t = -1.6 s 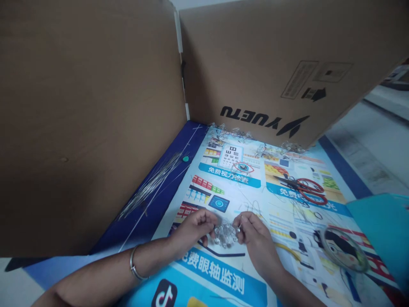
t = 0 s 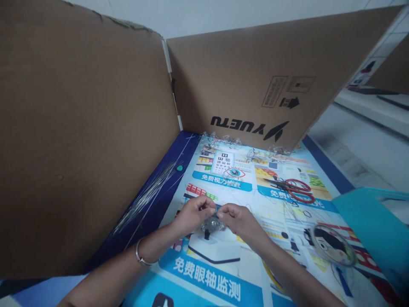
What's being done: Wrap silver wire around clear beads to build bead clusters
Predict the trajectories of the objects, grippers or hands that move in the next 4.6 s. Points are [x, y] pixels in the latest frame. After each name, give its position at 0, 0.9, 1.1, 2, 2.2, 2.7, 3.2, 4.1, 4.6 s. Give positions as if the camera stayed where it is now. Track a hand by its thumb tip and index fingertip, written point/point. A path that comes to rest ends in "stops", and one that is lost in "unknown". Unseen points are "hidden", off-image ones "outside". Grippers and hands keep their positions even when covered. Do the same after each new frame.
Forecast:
clear bead cluster on silver wire: [213, 223] [210, 221] [212, 226] [217, 227] [217, 227] [220, 227] [221, 227] [222, 226] [220, 229]
left hand: [216, 210]/[215, 212] [214, 206]/[213, 208] [206, 207]/[206, 209] [209, 219]/[212, 222] [208, 220]/[213, 222] [207, 221]/[209, 221] [212, 229]/[208, 224] [213, 229]/[213, 221] [211, 220]/[211, 221]
right hand: [218, 213]/[219, 218] [217, 218]/[219, 226] [223, 219]/[225, 226] [227, 219]/[230, 226] [227, 219]/[230, 226] [227, 213]/[231, 219] stops

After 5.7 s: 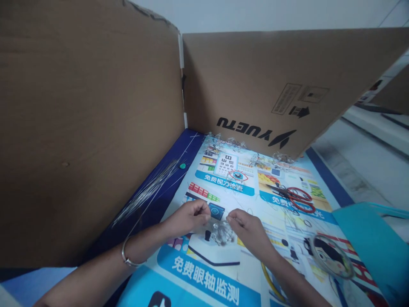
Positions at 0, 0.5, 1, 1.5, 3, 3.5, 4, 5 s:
left hand: [209, 218]/[206, 220] [213, 216]/[207, 219] [213, 216]/[207, 219] [213, 216]/[208, 219] [215, 223]/[211, 228] [214, 222]/[211, 227] [217, 223]/[212, 226] [214, 225]/[211, 230]
right hand: [228, 218]/[229, 225] [229, 218]/[229, 225] [229, 218]/[228, 225] [228, 219]/[228, 225] [225, 219]/[228, 226] [227, 217]/[229, 225] [225, 228]/[221, 224] [221, 238]/[220, 223]

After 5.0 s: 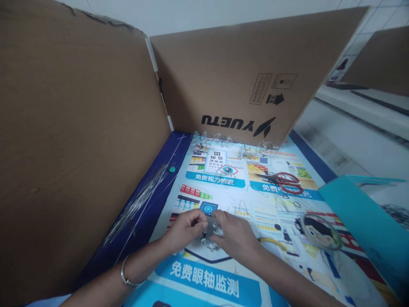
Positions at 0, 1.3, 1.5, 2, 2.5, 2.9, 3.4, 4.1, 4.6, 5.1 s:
clear bead cluster on silver wire: [211, 235] [213, 231] [212, 230] [213, 233] [214, 235] [215, 234] [210, 231] [209, 227] stops
left hand: [206, 224]/[203, 229] [206, 219]/[201, 223] [205, 218]/[200, 222] [205, 215]/[204, 224] [208, 219]/[203, 226] [207, 217]/[201, 226] [199, 215]/[195, 223] [196, 221]/[193, 226] [190, 225]/[192, 225] [189, 225]/[191, 226]
right hand: [216, 235]/[214, 220] [225, 228]/[224, 219] [225, 228]/[223, 222] [223, 230]/[223, 225] [224, 229]/[223, 224] [227, 227]/[226, 218] [251, 215]/[248, 215] [248, 209]/[245, 203] [254, 210]/[246, 208] [259, 212]/[249, 207]

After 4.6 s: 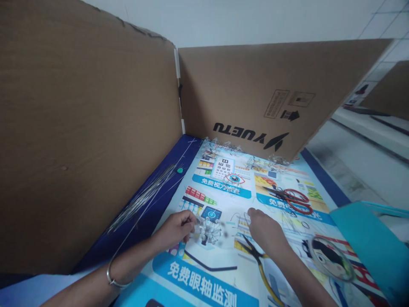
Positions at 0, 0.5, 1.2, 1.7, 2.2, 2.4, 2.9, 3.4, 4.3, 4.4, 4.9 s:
clear bead cluster on silver wire: [211, 232] [210, 232] [208, 231] [210, 232] [209, 233] [208, 232] [208, 235] [211, 243] [213, 236] [211, 233] [210, 229]
left hand: [193, 226]/[195, 227] [192, 226]/[193, 228] [192, 220]/[191, 225] [195, 221]/[192, 227] [193, 221]/[192, 226] [193, 220]/[191, 226] [193, 213]/[195, 218] [245, 215]/[247, 214] [237, 219]/[236, 221] [233, 213]/[232, 216] [204, 197]/[204, 204]
right hand: [259, 222]/[251, 220] [264, 226]/[253, 219] [259, 223]/[259, 231] [264, 216]/[262, 223] [261, 216]/[260, 223] [257, 218]/[258, 225] [242, 226]/[242, 230] [251, 219]/[251, 215] [244, 217]/[241, 220] [244, 218]/[241, 222] [235, 220]/[232, 222]

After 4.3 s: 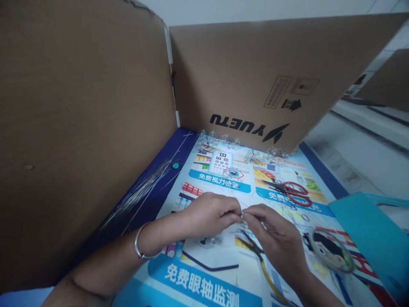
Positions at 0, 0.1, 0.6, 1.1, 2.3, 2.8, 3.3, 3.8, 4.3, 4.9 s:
clear bead cluster on silver wire: [214, 238] [212, 234] [210, 228] [210, 228] [211, 235] stops
left hand: [240, 217]/[239, 220] [236, 211]/[234, 215] [203, 193]/[202, 201] [207, 199]/[207, 205] [216, 216]/[213, 220] [217, 224]/[215, 225] [210, 222]/[212, 224] [208, 221]/[211, 222] [211, 216]/[212, 213] [220, 219]/[221, 217]
right hand: [248, 216]/[245, 219] [247, 217]/[245, 221] [236, 218]/[233, 220] [233, 220]/[229, 220] [226, 224]/[221, 221] [227, 222]/[221, 221] [228, 222]/[222, 222] [226, 224]/[221, 225] [228, 219]/[224, 222] [224, 215]/[224, 214]

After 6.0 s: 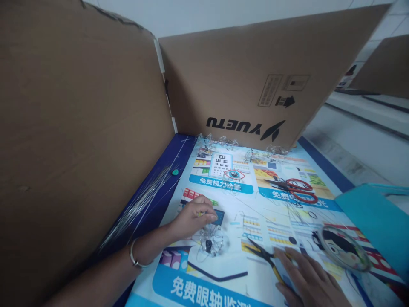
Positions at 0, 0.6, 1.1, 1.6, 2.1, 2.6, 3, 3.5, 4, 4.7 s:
yellow-handled pliers: [273, 263] [273, 256] [246, 242] [242, 235] stops
right hand: [285, 281]/[277, 254] [284, 272]/[273, 253] [243, 244]/[239, 235] [239, 234]/[237, 229] stops

